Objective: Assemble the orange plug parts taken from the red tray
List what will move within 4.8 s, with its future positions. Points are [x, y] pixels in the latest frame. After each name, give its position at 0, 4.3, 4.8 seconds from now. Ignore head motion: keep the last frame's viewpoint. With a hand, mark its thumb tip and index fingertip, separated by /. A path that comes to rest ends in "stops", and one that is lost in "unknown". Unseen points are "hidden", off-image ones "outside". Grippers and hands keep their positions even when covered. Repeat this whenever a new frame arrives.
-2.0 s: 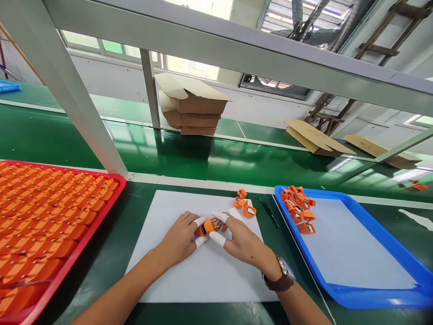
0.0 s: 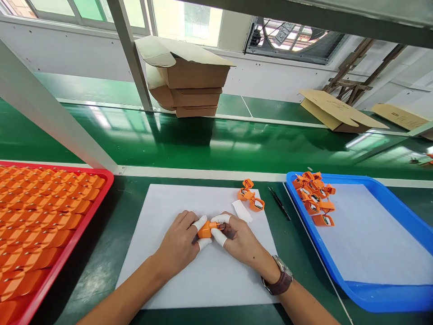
orange two-pin plug: [256, 204] [263, 198] [206, 216]
right hand: [215, 231]/[211, 225] [270, 212]/[269, 193] [223, 234]/[218, 226]

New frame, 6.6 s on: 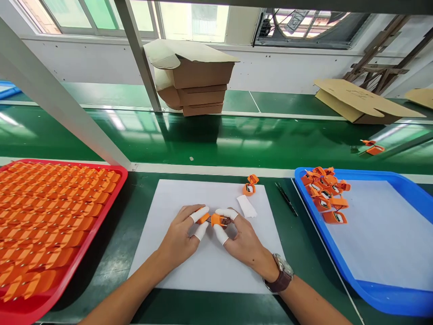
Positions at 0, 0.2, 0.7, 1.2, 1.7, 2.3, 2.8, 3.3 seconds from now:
orange two-pin plug: [212, 219] [212, 223] [208, 224] [208, 225] [208, 226] stops
left hand: [202, 224]/[211, 208] [203, 225]/[212, 210] [208, 230]/[209, 215] [208, 232]/[209, 219] [209, 231]/[209, 222] [208, 234]/[210, 221] stops
right hand: [219, 228]/[214, 214] [217, 232]/[210, 222] [216, 229]/[211, 220] [216, 230]/[210, 222] [216, 228]/[210, 223] [218, 233]/[215, 228] [218, 226]/[214, 222] [216, 231]/[211, 225]

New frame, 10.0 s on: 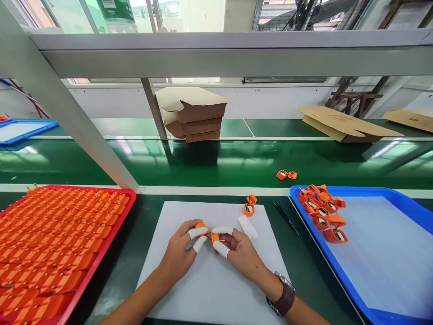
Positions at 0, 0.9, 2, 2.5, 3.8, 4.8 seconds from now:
orange two-pin plug: [208, 233] [212, 235] [213, 235] [213, 235] [33, 206] hidden
left hand: [200, 238]/[209, 230] [206, 244]/[212, 230] [210, 244]/[212, 237] [207, 244]/[214, 236] [58, 204]/[43, 186] unknown

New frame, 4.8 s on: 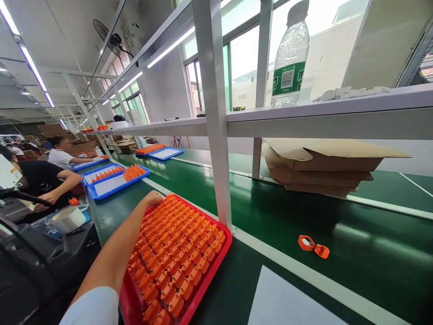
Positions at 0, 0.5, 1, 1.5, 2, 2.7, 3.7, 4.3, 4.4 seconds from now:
orange two-pin plug: [313, 246] [313, 246] [313, 246] [292, 238] outside outside outside outside outside

